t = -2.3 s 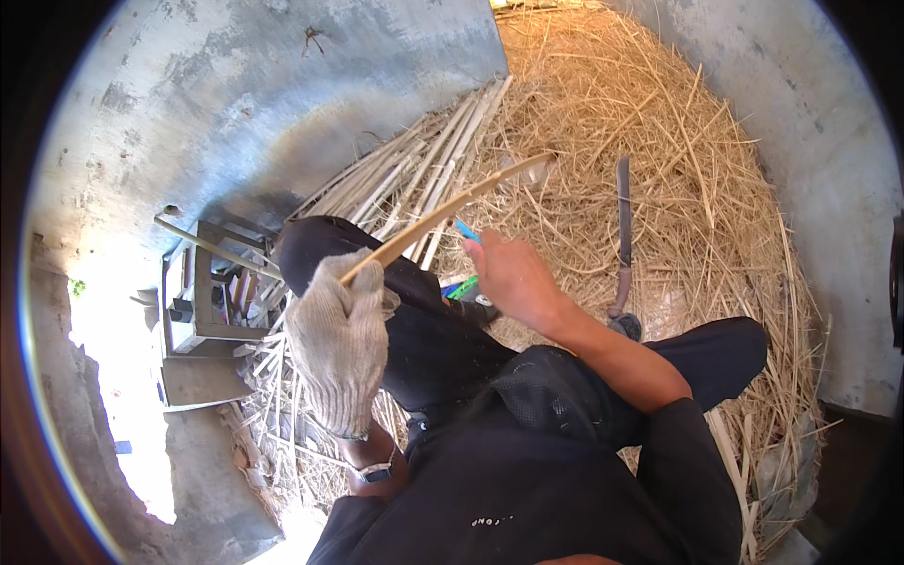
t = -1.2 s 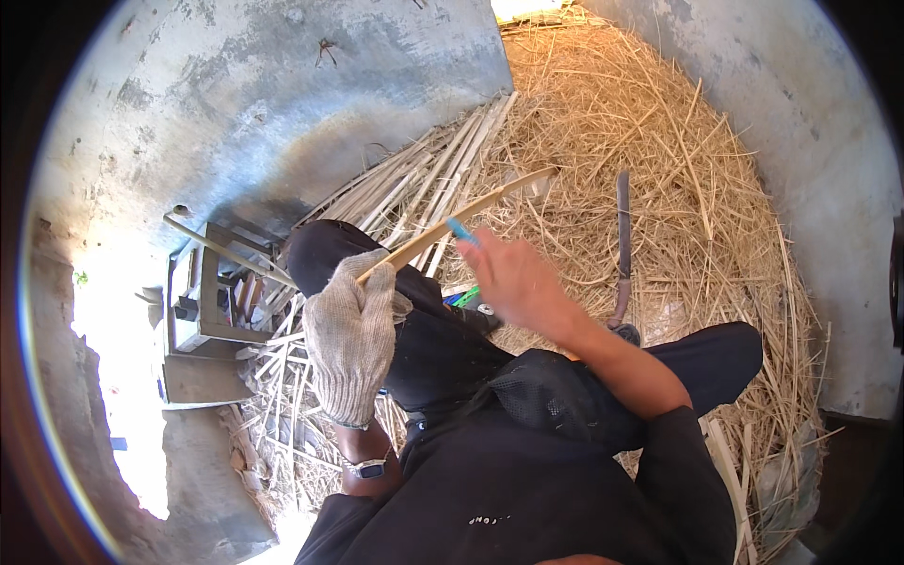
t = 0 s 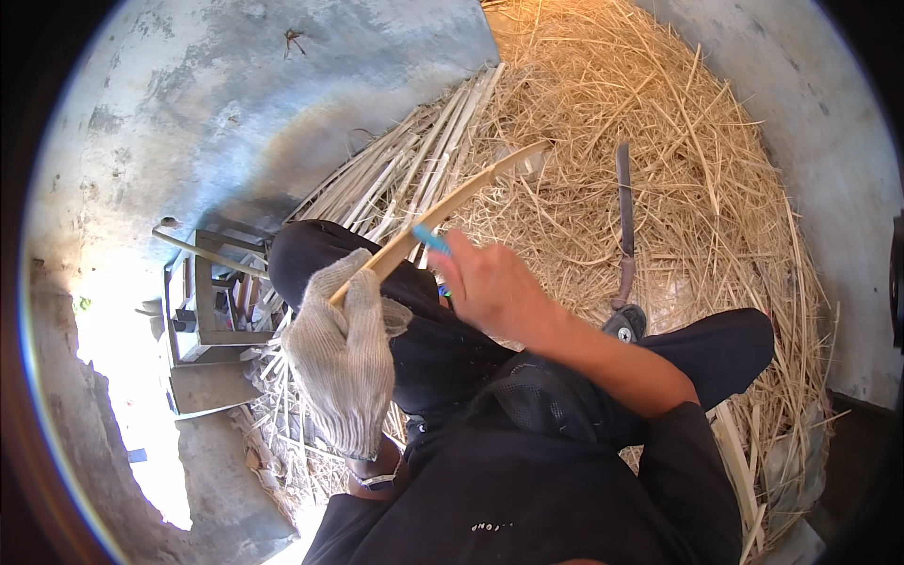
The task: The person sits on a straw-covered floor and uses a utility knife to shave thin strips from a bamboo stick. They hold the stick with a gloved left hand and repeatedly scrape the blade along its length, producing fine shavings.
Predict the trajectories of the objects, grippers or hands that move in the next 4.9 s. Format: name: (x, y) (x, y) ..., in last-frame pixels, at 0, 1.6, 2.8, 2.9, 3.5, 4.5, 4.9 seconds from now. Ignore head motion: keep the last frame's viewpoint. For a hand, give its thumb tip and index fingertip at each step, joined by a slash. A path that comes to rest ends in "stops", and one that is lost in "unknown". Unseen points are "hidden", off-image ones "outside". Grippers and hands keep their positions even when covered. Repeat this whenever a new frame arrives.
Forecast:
blue utility knife: (432, 240) (416, 270) (466, 215) (468, 213) (500, 203) (496, 191) (484, 198)
right hand: (430, 261)/(456, 261) (424, 274)/(450, 274) (451, 242)/(471, 248) (454, 240)/(474, 247) (475, 219)/(491, 232) (495, 201)/(512, 209) (485, 203)/(502, 212)

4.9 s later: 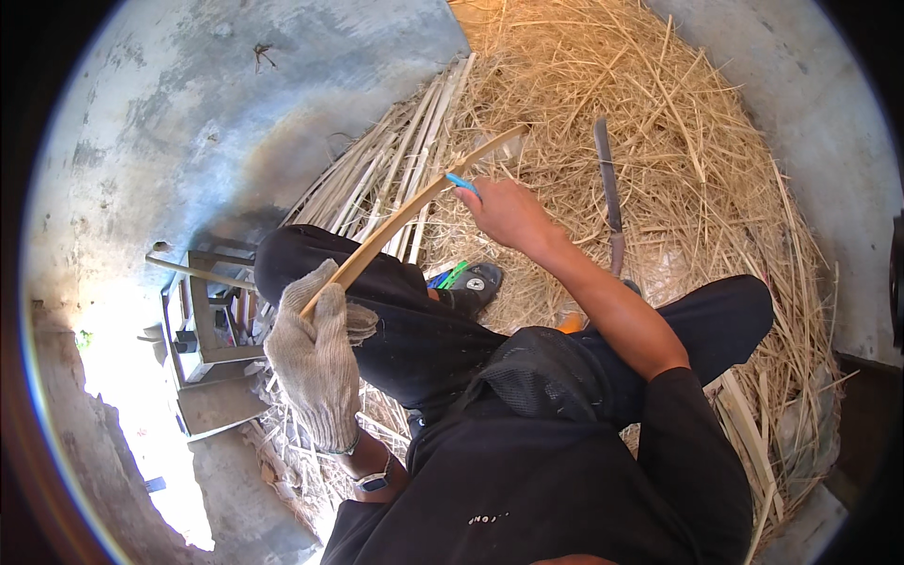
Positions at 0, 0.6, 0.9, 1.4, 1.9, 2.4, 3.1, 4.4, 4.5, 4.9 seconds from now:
long thin bamboo stick: (405, 212) (408, 209) (407, 209) (397, 220) (395, 228) (393, 227) (411, 207) (388, 237) (393, 246) (391, 236)
blue utility knife: (463, 185) (538, 157) (467, 181) (513, 156) (414, 282) (426, 230) (523, 183) (414, 276) (412, 297) (438, 244)
left hand: (332, 277)/(330, 265) (339, 284)/(340, 268) (337, 280)/(335, 265) (339, 291)/(335, 281) (352, 300)/(340, 289) (353, 306)/(334, 285) (325, 300)/(324, 277) (368, 303)/(348, 289) stops
right hand: (464, 190)/(483, 197) (537, 175)/(540, 172) (469, 189)/(487, 201) (506, 166)/(518, 180) (412, 299)/(435, 288) (421, 252)/(444, 250) (496, 192)/(505, 192) (402, 296)/(432, 298) (402, 303)/(432, 302) (424, 267)/(447, 272)

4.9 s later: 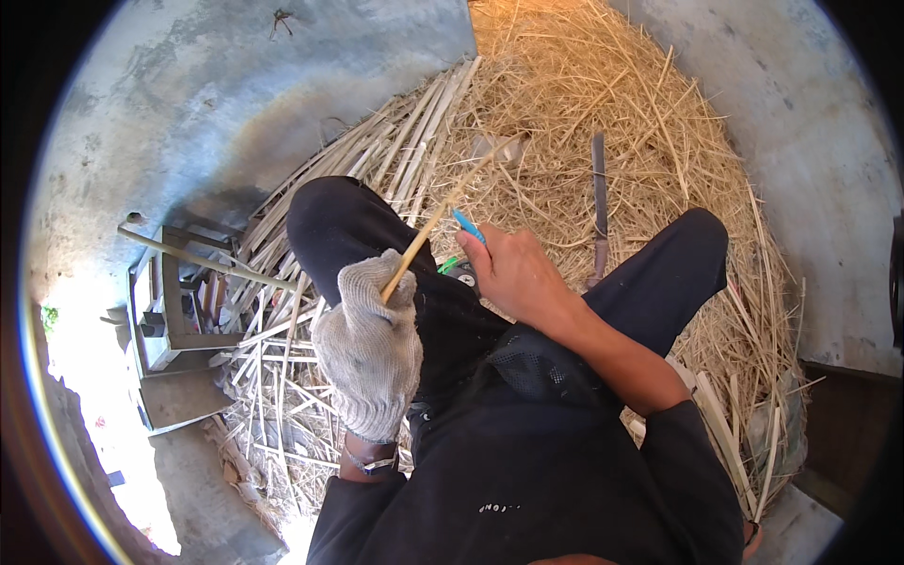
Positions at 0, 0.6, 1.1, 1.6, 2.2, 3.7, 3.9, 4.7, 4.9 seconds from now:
long thin bamboo stick: (442, 209) (414, 204) (457, 195) (446, 197) (461, 205) (469, 192) (467, 184) (482, 184) (489, 186)
blue utility knife: (469, 227) (408, 240) (450, 265) (432, 257) (463, 277) (481, 228) (457, 283) (467, 290) (468, 293)
left hand: (406, 278)/(390, 262) (364, 264)/(350, 252) (400, 266)/(391, 255) (392, 260)/(383, 249) (418, 273)/(392, 241) (394, 279)/(379, 260) (390, 270)/(379, 246) (422, 272)/(403, 255) (428, 274)/(403, 248)
right hand: (455, 249)/(474, 256) (434, 240)/(456, 241) (443, 283)/(465, 294) (423, 276)/(448, 278) (452, 295)/(478, 306) (461, 249)/(484, 263) (448, 303)/(474, 312) (455, 314)/(483, 333) (461, 294)/(484, 311)

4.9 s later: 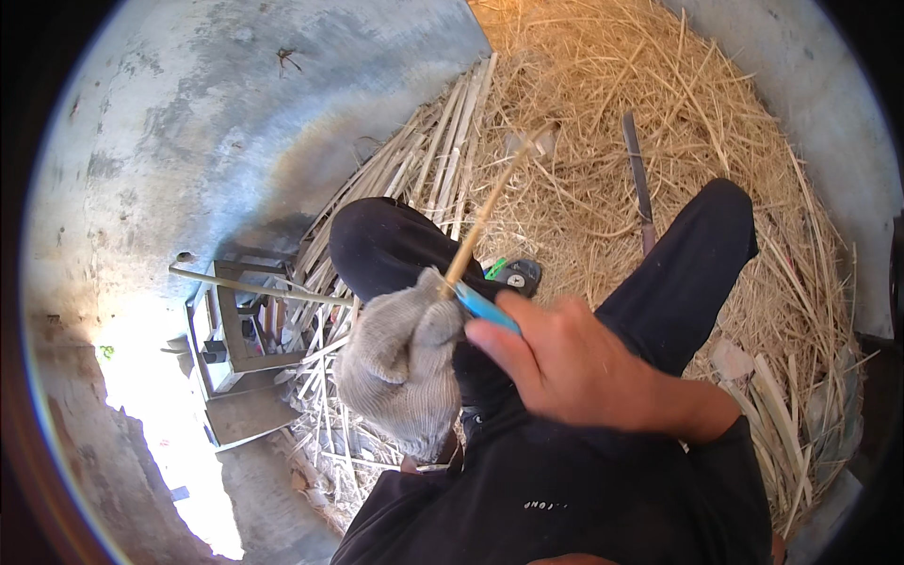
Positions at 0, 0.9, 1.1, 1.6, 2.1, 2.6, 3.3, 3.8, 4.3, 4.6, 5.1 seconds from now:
long thin bamboo stick: (490, 203) (477, 197) (470, 196) (471, 202) (473, 196) (480, 188) (476, 191) (472, 186) (477, 190) (483, 184) (477, 181)
blue utility knife: (487, 309) (470, 255) (483, 226) (468, 270) (502, 231) (463, 273) (508, 202) (452, 243) (495, 208) (506, 187) (491, 180)
left hand: (440, 299)/(416, 276) (407, 290)/(392, 277) (402, 296)/(383, 280) (406, 292)/(384, 280) (400, 284)/(382, 257) (429, 275)/(400, 263) (423, 281)/(396, 274) (402, 272)/(378, 260) (405, 276)/(379, 268) (398, 273)/(381, 263) (382, 273)/(364, 258)
right hand: (477, 313)/(508, 324) (466, 269)/(495, 282) (469, 245)/(497, 262) (452, 290)/(492, 299) (490, 245)/(515, 272) (456, 287)/(484, 280) (502, 219)/(523, 230) (451, 265)/(479, 266) (477, 228)/(503, 237) (488, 204)/(512, 219) (495, 182)/(513, 193)

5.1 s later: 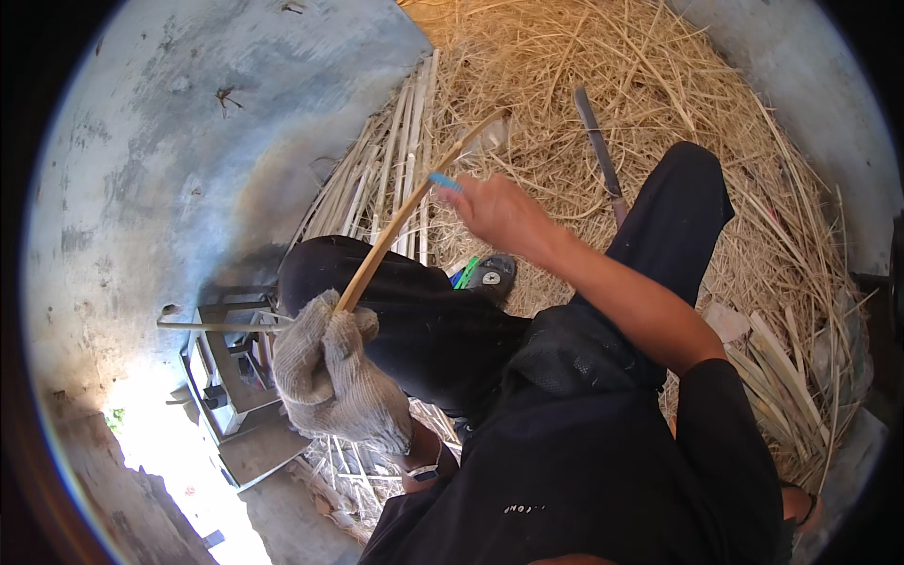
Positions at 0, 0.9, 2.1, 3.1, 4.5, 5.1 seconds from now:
long thin bamboo stick: (412, 202) (401, 196) (403, 208) (404, 210) (426, 238) (417, 251)
blue utility knife: (446, 184) (571, 134) (394, 246) (371, 282) (407, 339) (425, 334)
left hand: (331, 316)/(312, 302) (323, 304)/(302, 297) (313, 306)/(306, 310) (319, 303)/(325, 314) (347, 339)/(375, 338) (375, 356)/(367, 348)
right hand: (450, 185)/(473, 192) (565, 147)/(575, 150) (399, 274)/(423, 260) (380, 307)/(404, 287) (413, 360)/(438, 344) (425, 355)/(452, 342)

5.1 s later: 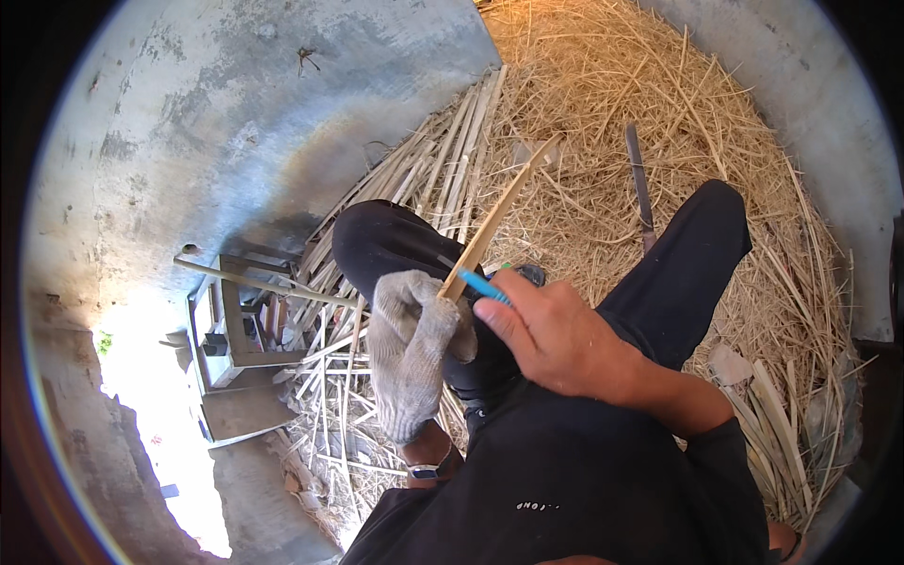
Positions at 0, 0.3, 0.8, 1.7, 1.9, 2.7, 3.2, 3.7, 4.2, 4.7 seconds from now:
long thin bamboo stick: (497, 210) (500, 213) (522, 216) (520, 197) (514, 199) stops
blue utility knife: (484, 288) (475, 312) (542, 262) (491, 301) (491, 271) (478, 297) (482, 303) (479, 309) (492, 291) (508, 314)
left hand: (437, 296)/(427, 291) (450, 312)/(433, 308) (490, 321)/(472, 310) (455, 291)/(433, 285) (457, 288)/(446, 295) (443, 295)/(425, 299) (448, 287)/(431, 288) (454, 299)/(426, 298) (471, 311)/(439, 302) (489, 312)/(451, 303)
right hand: (485, 304)/(504, 303) (476, 334)/(506, 326) (544, 273)/(558, 276) (486, 325)/(510, 321) (506, 278)/(524, 277) (488, 296)/(514, 294) (483, 313)/(509, 307) (476, 331)/(510, 326) (490, 316)/(523, 316) (502, 339)/(540, 335)

